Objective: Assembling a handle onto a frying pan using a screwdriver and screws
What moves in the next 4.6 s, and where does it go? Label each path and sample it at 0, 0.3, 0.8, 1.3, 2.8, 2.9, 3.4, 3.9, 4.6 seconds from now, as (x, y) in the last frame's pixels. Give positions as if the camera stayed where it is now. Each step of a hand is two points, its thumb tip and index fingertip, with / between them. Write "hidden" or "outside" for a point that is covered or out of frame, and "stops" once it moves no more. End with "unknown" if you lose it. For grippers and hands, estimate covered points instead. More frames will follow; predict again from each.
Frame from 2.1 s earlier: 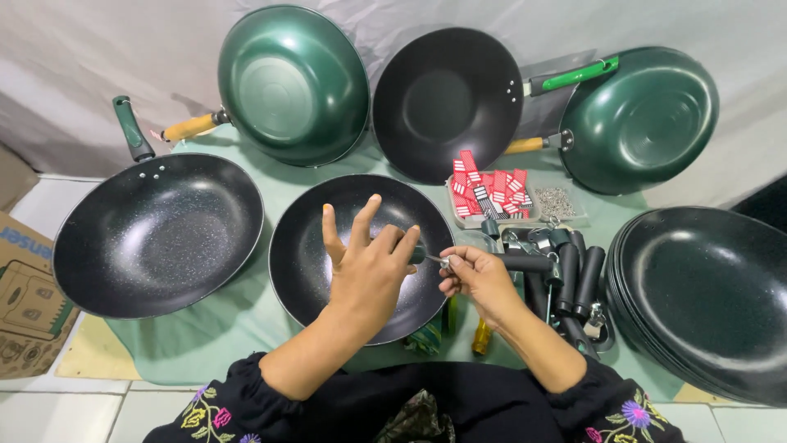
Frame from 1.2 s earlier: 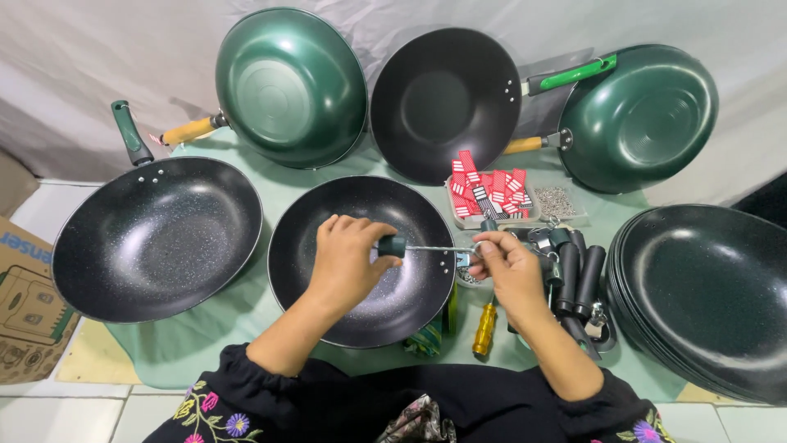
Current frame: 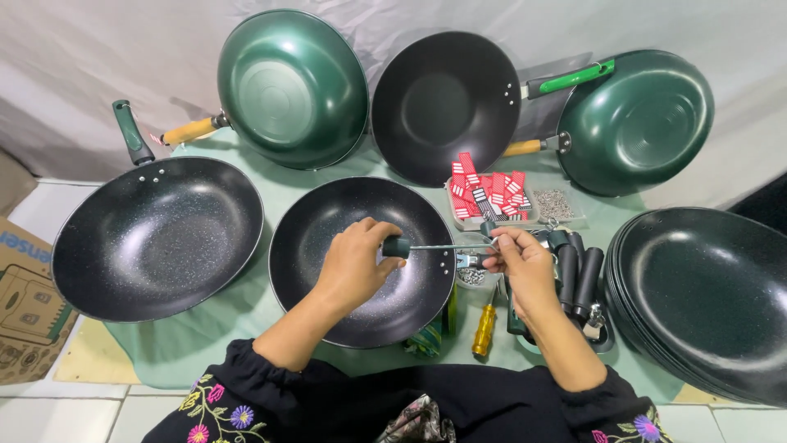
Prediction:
dark green handle end cap: (395, 246) (407, 247) (395, 232) (385, 232) (386, 242) (386, 242) (387, 244) (388, 238) (394, 244)
left hand: (396, 264)/(397, 235) (409, 264)/(408, 231) (403, 249)/(398, 221) (389, 248)/(391, 219) (391, 224)/(387, 225) (386, 219)/(386, 227) (391, 228)/(384, 229) (396, 241)/(389, 232) (400, 253)/(395, 234)
right hand: (504, 237)/(494, 234) (501, 237)/(491, 234) (514, 236)/(502, 233) stops

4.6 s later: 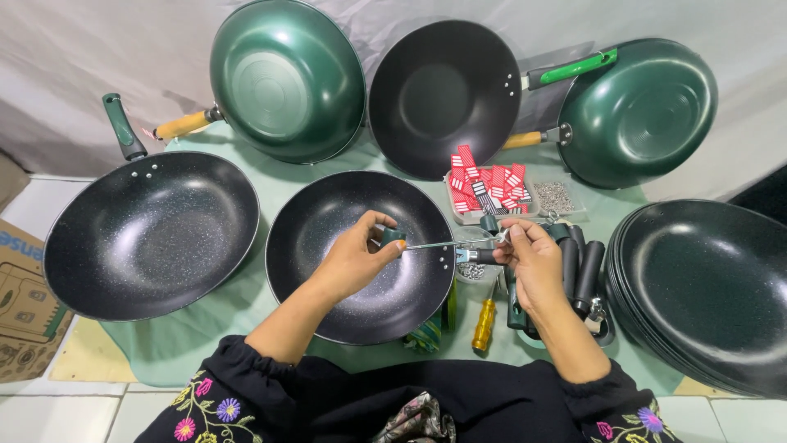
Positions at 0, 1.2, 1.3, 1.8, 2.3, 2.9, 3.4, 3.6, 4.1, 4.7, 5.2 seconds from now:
dark green handle end cap: (392, 239) (398, 249) (398, 249) (399, 252) stops
left hand: (398, 248)/(393, 229) (401, 260)/(403, 240) (402, 261)/(405, 242) (402, 264)/(405, 244) stops
right hand: (515, 229)/(505, 224) (519, 228)/(511, 223) (519, 228)/(511, 223) (521, 227)/(512, 223) (521, 228)/(512, 223) (521, 229)/(514, 224) (521, 229)/(513, 224) (523, 229)/(515, 224) (528, 228)/(519, 222) stops

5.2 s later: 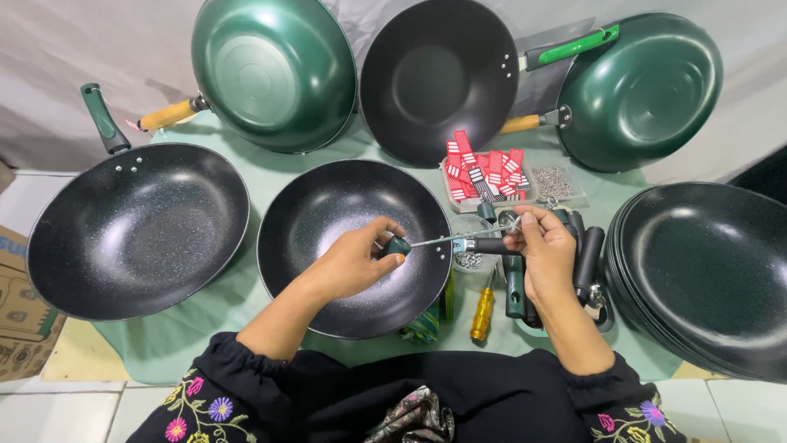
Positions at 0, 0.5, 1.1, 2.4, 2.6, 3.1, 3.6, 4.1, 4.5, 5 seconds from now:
dark green handle end cap: (397, 247) (396, 258) (331, 218) (392, 237) (394, 243) (395, 255) (482, 237) (642, 231) (632, 233) (633, 237)
long metal eye bolt: (465, 235) (482, 233) (478, 236) (459, 227) (459, 227) (433, 236) (503, 225) (599, 231) (591, 235) (594, 240)
left hand: (399, 263)/(403, 239) (390, 265)/(395, 247) (385, 249)/(389, 238) (394, 251)/(397, 227) (394, 259)/(397, 232) (401, 267)/(400, 239) (485, 255)/(484, 222) (476, 253)/(473, 228) (462, 261)/(460, 242) (463, 257)/(459, 242)
right hand: (527, 215)/(519, 208) (543, 219)/(534, 213) (536, 222)/(528, 215) (523, 209)/(513, 202) (522, 207)/(514, 199) (460, 213)/(453, 206) (485, 224)/(500, 203) (655, 217)/(679, 217) (644, 221)/(663, 220) (649, 224)/(665, 223)

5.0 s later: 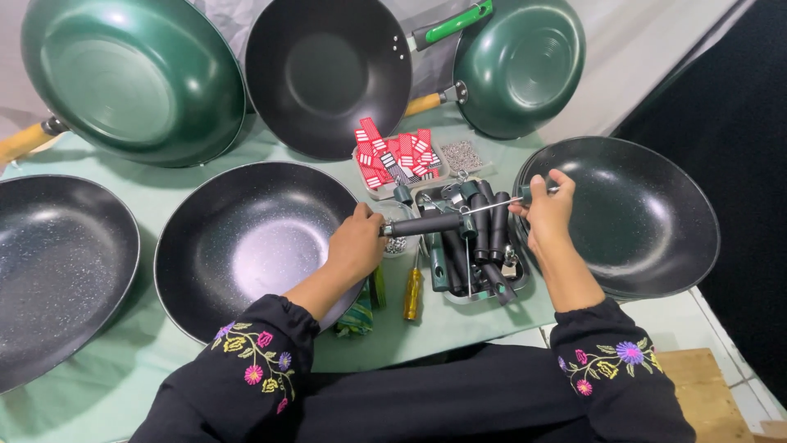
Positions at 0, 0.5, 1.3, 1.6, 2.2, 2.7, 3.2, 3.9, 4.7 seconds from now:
dark green handle end cap: (530, 194) (510, 200) (470, 217) stops
long metal eye bolt: (502, 203) (489, 207) (484, 213) hidden hidden hidden hidden hidden hidden
right hand: (543, 180)/(557, 177) (519, 185)/(530, 180) (467, 207)/(469, 208) (463, 233)/(461, 207) (463, 229)/(464, 207) (463, 232)/(463, 210) stops

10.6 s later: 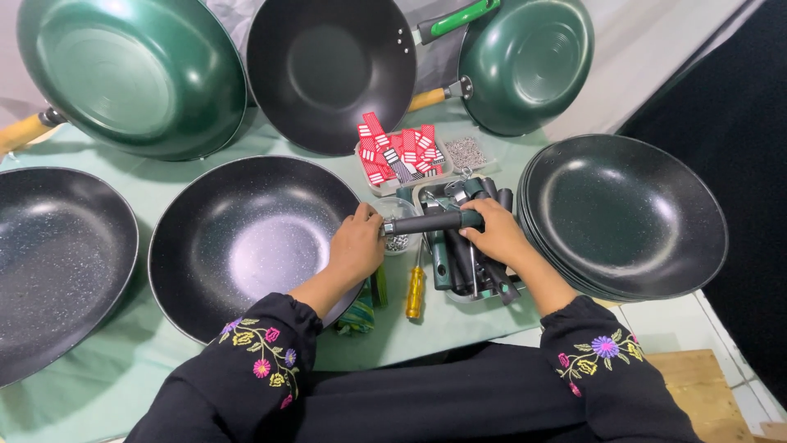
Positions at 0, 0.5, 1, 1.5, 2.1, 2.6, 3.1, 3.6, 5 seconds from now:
right hand: (463, 231)/(460, 210) (464, 230)/(461, 209) (464, 230)/(460, 208) (481, 227)/(460, 209) stops

